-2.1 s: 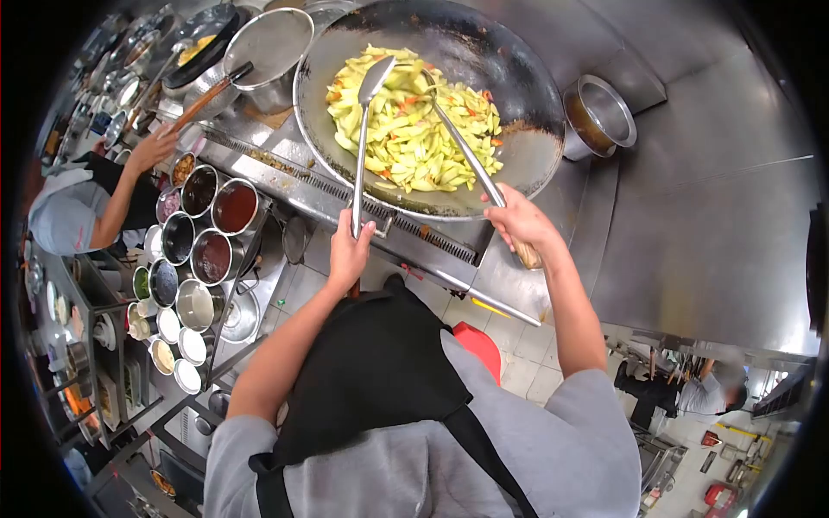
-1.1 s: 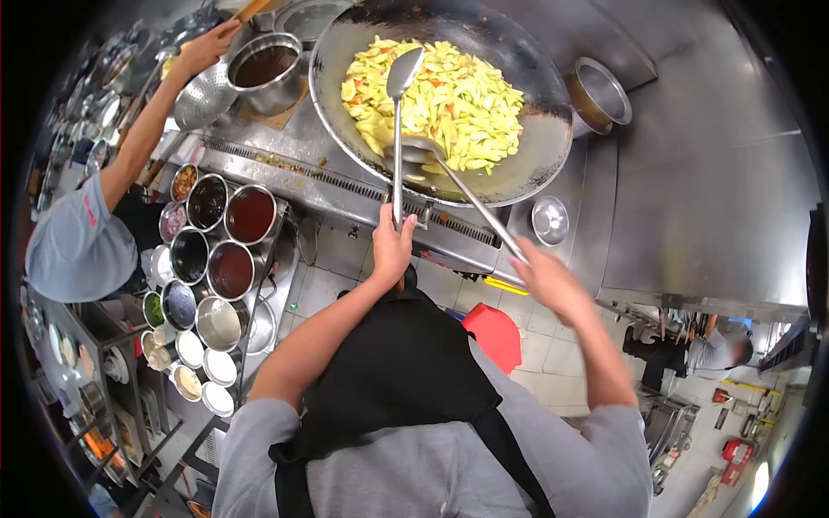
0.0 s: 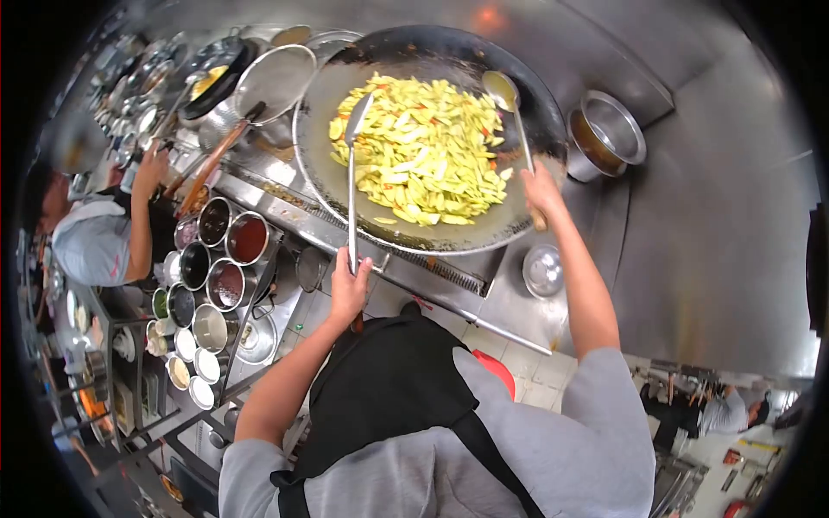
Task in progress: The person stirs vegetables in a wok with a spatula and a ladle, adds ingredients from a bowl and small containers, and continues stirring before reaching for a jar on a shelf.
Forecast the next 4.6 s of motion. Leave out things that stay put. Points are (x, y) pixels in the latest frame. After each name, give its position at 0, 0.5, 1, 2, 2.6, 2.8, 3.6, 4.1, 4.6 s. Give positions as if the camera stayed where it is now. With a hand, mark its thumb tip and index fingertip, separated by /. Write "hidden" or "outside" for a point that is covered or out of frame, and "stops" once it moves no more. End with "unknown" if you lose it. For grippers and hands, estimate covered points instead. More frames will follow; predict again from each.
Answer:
long metal wok spatula: (352, 192) (349, 195) (354, 197) (355, 196) (365, 215) (374, 215) (181, 340) (328, 232) (283, 173)
metal ladle with wooden handle: (523, 142) (440, 167) (472, 243) (540, 205) (526, 160) (477, 164) (464, 166) (429, 121) (458, 224)
left hand: (368, 259)/(359, 260) (368, 259)/(357, 259) (367, 259)/(359, 258) (368, 259)/(359, 259) (364, 261)/(353, 236) (359, 269)/(358, 237) outside (292, 310)/(286, 285) (285, 296)/(277, 297)
right hand: (520, 169)/(523, 169) (499, 218)/(488, 190) (521, 329)/(526, 289) (544, 258)/(547, 250) (520, 202)/(527, 200) (477, 212)/(480, 205) (491, 231)/(493, 211) (436, 158)/(438, 152) (503, 331)/(514, 287)

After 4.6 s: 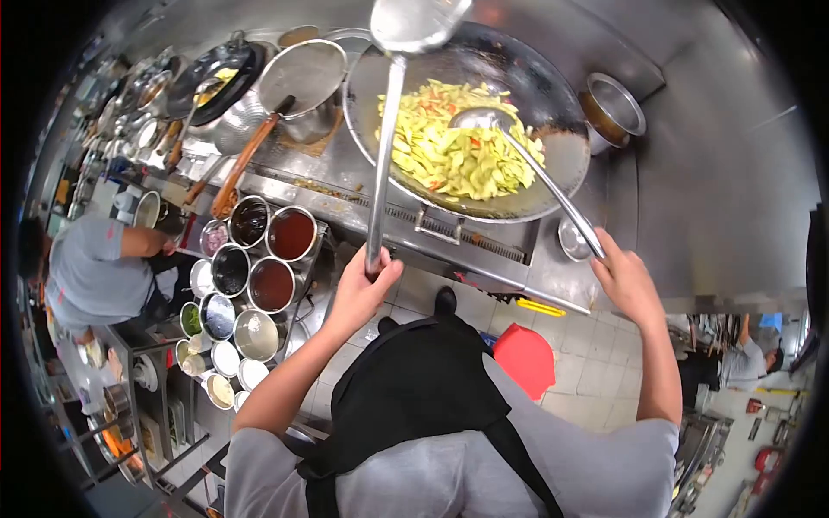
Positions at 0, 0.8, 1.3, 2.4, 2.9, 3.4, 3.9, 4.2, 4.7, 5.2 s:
long metal wok spatula: (386, 142) (426, 152) (439, 172) (435, 143) (436, 144) (439, 148) (433, 138) (425, 137) (425, 145) (427, 144)
metal ladle with wooden handle: (549, 184) (535, 232) (543, 225) (544, 217) (578, 203) (559, 174) (544, 160) (547, 116) (484, 151) (544, 231)
pale green vegetable slice: hidden (467, 258) (467, 258) (606, 178) hidden hidden hidden hidden hidden hidden
left hand: (399, 264)/(387, 267) (440, 236)/(432, 229) (436, 224)/(427, 225) stops
right hand: (598, 265)/(598, 230) (574, 285)/(574, 260) (575, 281)/(578, 259) (604, 217)/(612, 201) (616, 278)/(613, 260) (580, 222)/(585, 223) (564, 210)/(564, 206) (541, 141)/(543, 140) (548, 191)/(538, 176) (601, 299)/(602, 269)

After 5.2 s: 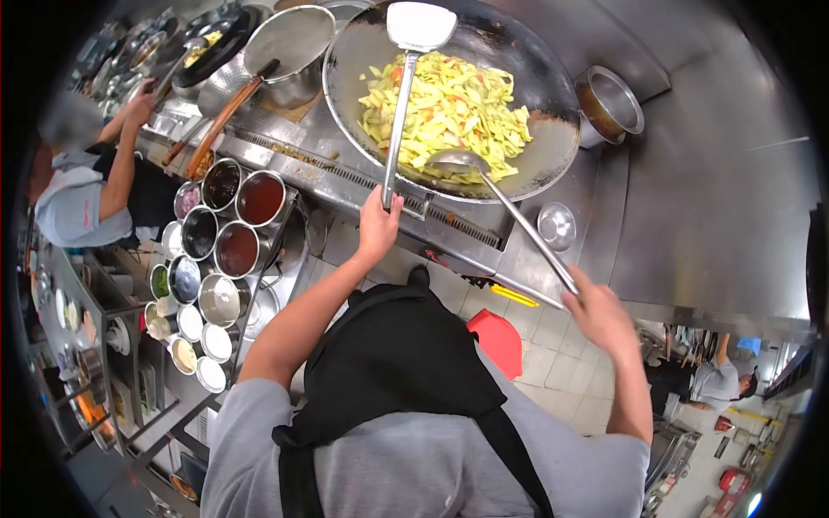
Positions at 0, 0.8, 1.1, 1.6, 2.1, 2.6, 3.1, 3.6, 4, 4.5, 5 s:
metal ladle with wooden handle: (514, 215) (473, 167) (568, 223) (571, 132) (562, 114) (497, 105) (440, 122) (517, 199) (535, 147) (540, 135) (491, 113)
right hand: (569, 295)/(574, 264) (506, 227)/(511, 210) (612, 284)/(610, 258) (577, 174)/(578, 175) (571, 158)/(570, 152) (530, 144)/(521, 126) (494, 174)/(486, 155) (574, 268)/(578, 248) (555, 196)/(552, 202) (557, 184)/(556, 175) (512, 143)/(508, 142)

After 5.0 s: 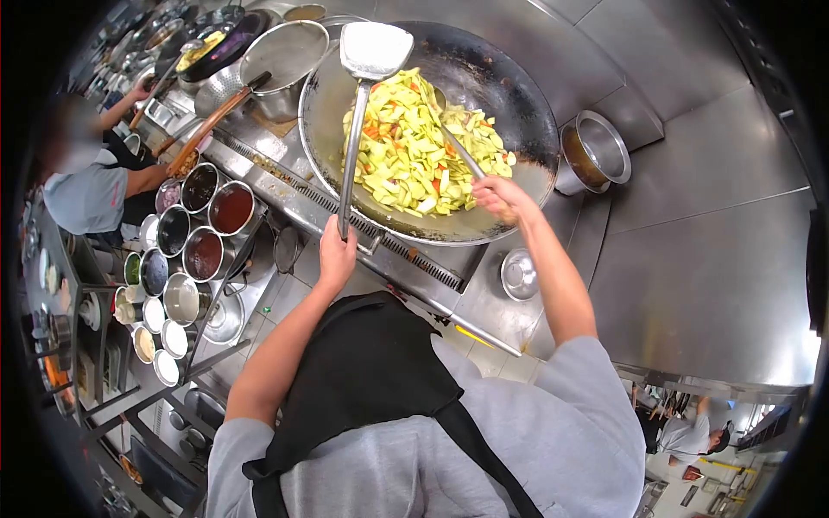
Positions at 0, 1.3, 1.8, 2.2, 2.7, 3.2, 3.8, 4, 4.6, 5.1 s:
long metal wok spatula: (354, 136) (357, 141) (362, 141) (363, 145) (364, 145) (358, 137) (362, 136) (359, 138) (362, 142) (323, 181)
metal ladle with wooden handle: (460, 152) (483, 201) (461, 212) (393, 203) (459, 233) (534, 210) (497, 174) (524, 153) (426, 166) (450, 204)
left hand: (351, 227)/(346, 227) (350, 228)/(345, 225) (351, 230)/(347, 225) (350, 230)/(345, 224) (348, 232)/(342, 226) (352, 228)/(346, 230) (350, 230)/(344, 222) (349, 232)/(341, 215) (350, 232)/(341, 216) (333, 276)/(322, 281)
right hand: (475, 185)/(472, 183) (523, 301)/(534, 265) (477, 291)/(494, 276) (402, 269)/(417, 260) (479, 302)/(490, 277) (579, 257)/(571, 244) (490, 206)/(494, 205) (527, 192)/(529, 192) (484, 218)/(475, 197) (471, 265)/(478, 255)

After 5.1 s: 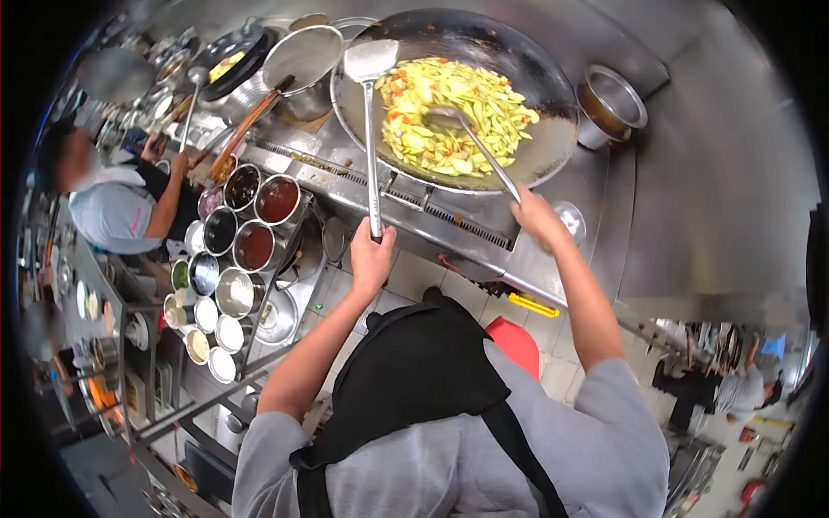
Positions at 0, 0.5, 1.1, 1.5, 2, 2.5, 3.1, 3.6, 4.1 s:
long metal wok spatula: (370, 142) (460, 148) (688, 226) (596, 213) (575, 228) hidden hidden hidden hidden
metal ladle with wooden handle: (487, 155) (478, 205) (497, 206) stops
small shallow steel bowl: (569, 223) (569, 223) (582, 231) stops
left hand: (391, 228)/(380, 235) (447, 246)/(435, 250) (594, 305)/(588, 294) (548, 274)/(540, 260) (537, 284)/(540, 271) (400, 366)/(401, 364) (337, 469)/(339, 468) outside (324, 512)/outside
right hand: (516, 204)/(521, 196) (495, 242)/(497, 237) (580, 246)/(574, 251) (573, 275)/(570, 276) (572, 236)/(572, 232) (323, 372)/(322, 371) (299, 477)/(296, 474) outside (319, 502)/(309, 492)

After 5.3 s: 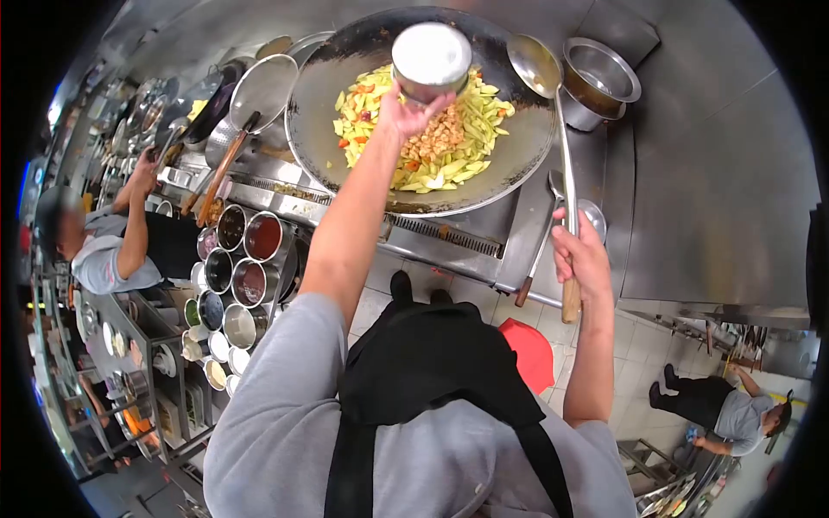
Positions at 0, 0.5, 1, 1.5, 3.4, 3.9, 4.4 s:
metal ladle with wooden handle: (566, 168) (469, 157) (515, 90) (509, 149) (417, 199) hidden hidden
round steel ingredient container: (431, 62) (379, 97) (404, 101) (282, 407) outside hidden hidden
left hand: (396, 82)/(432, 89) (350, 121)/(391, 126) (354, 110)/(394, 112) (352, 304)/(325, 295) outside unknown
right hand: (556, 228)/(556, 216) (488, 190)/(495, 196) (519, 112)/(525, 119) (512, 169)/(507, 163) (428, 257)/(436, 243) unknown

